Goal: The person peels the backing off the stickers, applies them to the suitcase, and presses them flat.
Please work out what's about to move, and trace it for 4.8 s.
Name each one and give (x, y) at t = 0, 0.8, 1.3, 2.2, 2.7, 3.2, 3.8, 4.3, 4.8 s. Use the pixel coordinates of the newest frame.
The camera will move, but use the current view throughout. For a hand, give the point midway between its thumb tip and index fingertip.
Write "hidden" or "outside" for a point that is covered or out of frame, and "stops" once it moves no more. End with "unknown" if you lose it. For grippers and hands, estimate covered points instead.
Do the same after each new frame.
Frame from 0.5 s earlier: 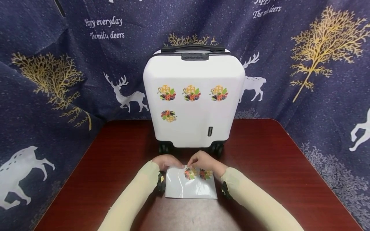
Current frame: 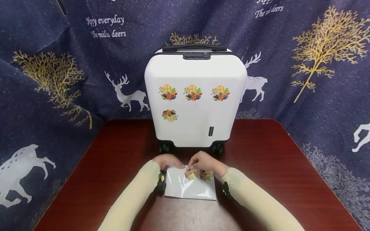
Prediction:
fruit sticker: (191, 174) (191, 173) (192, 174) (193, 174) (194, 173) (194, 167) (190, 152) (192, 137) (193, 128)
right hand: (189, 169) (191, 169) (192, 169) (193, 170) (194, 167) (195, 162) (192, 149) (195, 136) (197, 127)

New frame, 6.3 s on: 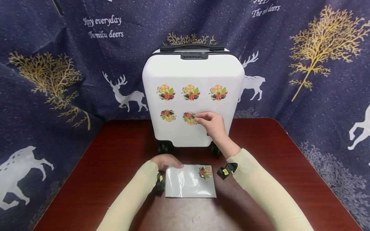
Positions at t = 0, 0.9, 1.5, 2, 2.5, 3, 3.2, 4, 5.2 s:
right hand: (195, 117) (193, 115) (194, 112) (194, 113) (194, 113) (195, 113) (195, 113) (196, 114) (200, 147)

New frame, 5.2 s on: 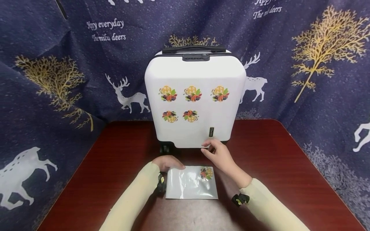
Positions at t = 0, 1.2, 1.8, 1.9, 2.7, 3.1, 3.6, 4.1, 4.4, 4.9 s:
left hand: (184, 171) (183, 171) (183, 171) (183, 171) (186, 170) (196, 168) stops
right hand: (202, 149) (203, 167) (203, 168) (203, 169) (204, 168) (203, 168) (202, 166) stops

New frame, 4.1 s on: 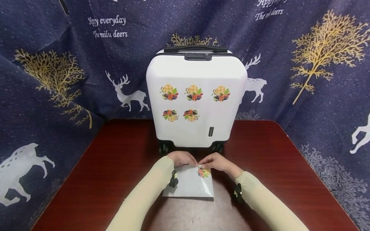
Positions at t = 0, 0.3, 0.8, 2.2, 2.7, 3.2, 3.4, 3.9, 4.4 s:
right hand: (200, 167) (199, 167) (199, 166) (200, 168) (201, 169) (202, 170) (202, 171) (204, 171) (207, 170)

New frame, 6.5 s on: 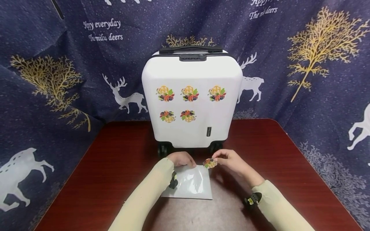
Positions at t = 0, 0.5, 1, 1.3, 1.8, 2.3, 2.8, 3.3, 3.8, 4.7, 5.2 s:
fruit sticker: (210, 163) (210, 157) (210, 150) (211, 146) (214, 136) (214, 128) (214, 121) (214, 119) stops
right hand: (213, 160) (214, 155) (216, 149) (217, 144) (219, 134) (219, 124) (219, 118) (218, 115) stops

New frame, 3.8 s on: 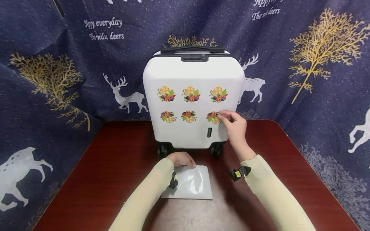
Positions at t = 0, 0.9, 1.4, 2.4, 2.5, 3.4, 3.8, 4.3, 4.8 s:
right hand: (219, 113) (220, 112) (219, 114) (219, 114) (219, 114) (223, 114) (225, 122) (220, 149) (221, 168)

